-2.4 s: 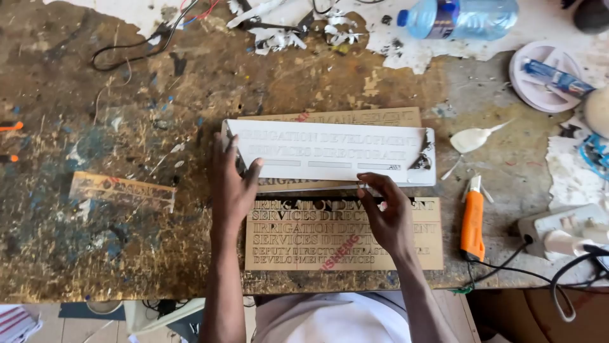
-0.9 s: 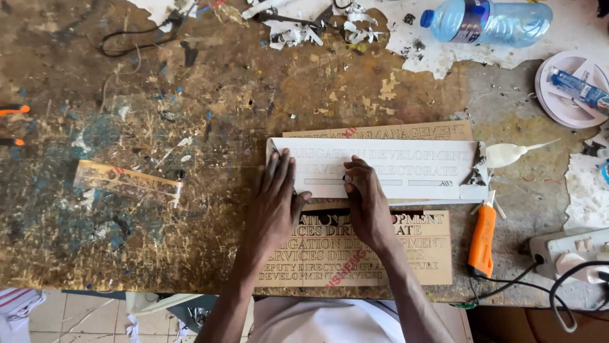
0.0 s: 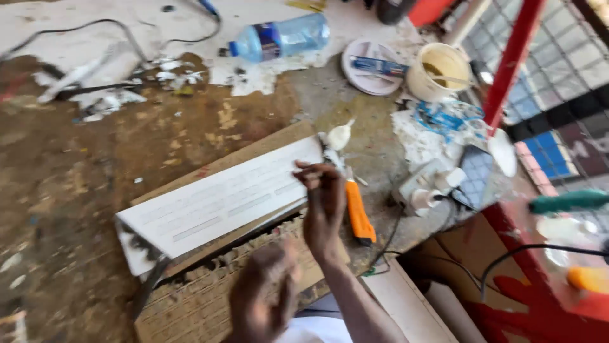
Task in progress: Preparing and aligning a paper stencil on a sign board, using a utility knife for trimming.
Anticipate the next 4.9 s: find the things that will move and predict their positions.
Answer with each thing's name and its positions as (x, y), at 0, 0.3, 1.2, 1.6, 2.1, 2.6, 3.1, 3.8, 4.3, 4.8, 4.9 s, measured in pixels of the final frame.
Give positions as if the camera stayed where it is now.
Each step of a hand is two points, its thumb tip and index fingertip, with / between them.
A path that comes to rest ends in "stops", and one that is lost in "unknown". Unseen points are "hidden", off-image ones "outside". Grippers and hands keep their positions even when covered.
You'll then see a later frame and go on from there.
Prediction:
white glue bottle with thin nozzle: (339, 137) (339, 137) (343, 129) (297, 166) (264, 170) (275, 159) (267, 163) (264, 165) stops
small black cut-out letter: (253, 209) (270, 205) (185, 243) (137, 242) (160, 229) (196, 197) (194, 190) (188, 191) (190, 191) (182, 189) (182, 189)
left hand: (294, 273)/(293, 257) (280, 224)/(269, 199) (197, 250)/(193, 238) (147, 250)/(136, 234) (168, 233)/(162, 218) (203, 202)/(199, 191) (200, 200)/(198, 186) (195, 199)/(191, 185) (196, 199)/(192, 186) (187, 194)/(185, 183) (188, 194)/(185, 184)
right hand: (312, 180)/(311, 176) (281, 214)/(275, 202) (335, 139)/(339, 122) (289, 177)/(302, 141) (257, 178)/(266, 164) (268, 165)/(275, 152) (260, 165)/(264, 157) (254, 170)/(259, 165) stops

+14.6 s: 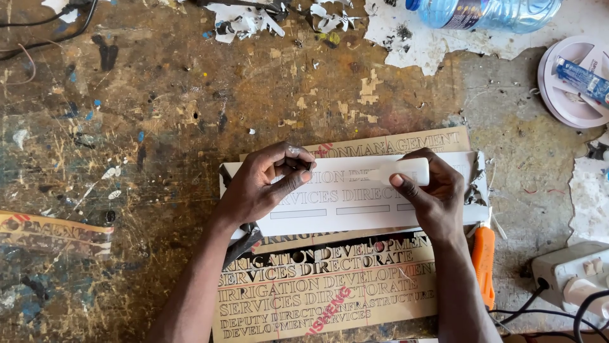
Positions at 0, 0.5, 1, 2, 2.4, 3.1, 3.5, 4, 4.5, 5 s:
white glue bottle with thin nozzle: (402, 172) (401, 173) (401, 171) (426, 157) (404, 146) (449, 134) stops
small black cut-out letter: (309, 167) (309, 166) (309, 167) (310, 170) (307, 173) (314, 175) (328, 200) (349, 184) (334, 178) (330, 177)
left hand: (308, 175)/(314, 162) (308, 175)/(314, 162) (308, 175)/(315, 162) (309, 178)/(314, 162) (310, 183)/(308, 166) (317, 186)/(309, 169) (328, 212)/(323, 195) (343, 182)/(348, 167) (323, 178)/(328, 165) (318, 182)/(322, 173)
right hand: (393, 179)/(399, 174) (393, 179)/(398, 176) (393, 176)/(398, 171) (413, 168)/(427, 150) (393, 153)/(407, 130) (464, 166)/(463, 169) (334, 204)/(326, 195) (349, 189)/(349, 180) (340, 182)/(339, 173) (335, 180)/(332, 171)

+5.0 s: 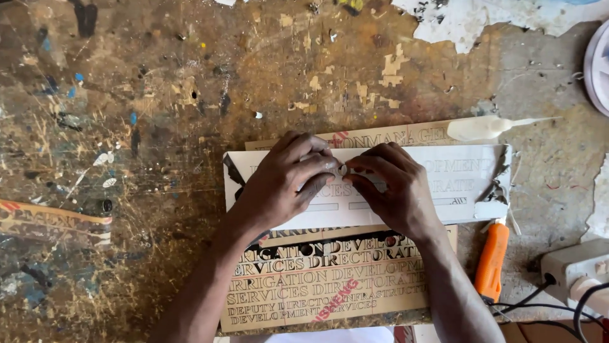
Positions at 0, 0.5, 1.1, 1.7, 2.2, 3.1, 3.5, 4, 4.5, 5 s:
small black cut-out letter: (344, 171) (341, 170) (341, 171) (341, 169) (341, 169) (349, 177) (344, 179) (349, 184) (345, 192) (345, 172)
left hand: (331, 176)/(336, 166) (331, 176)/(337, 166) (330, 173)/(337, 165) (329, 173)/(335, 166) (330, 172)/(336, 167) (340, 187)/(344, 173) (336, 185)/(343, 173) (342, 187)/(354, 176) (338, 190)/(344, 144) (333, 172)/(338, 165)
right hand: (349, 174)/(346, 164) (347, 173)/(346, 165) (346, 173)/(344, 165) (345, 172)/(344, 164) (345, 171)/(344, 163) (346, 183)/(359, 175) (347, 188)/(350, 174) (355, 185)/(351, 179) (349, 192)/(340, 184) (354, 173)/(348, 165)

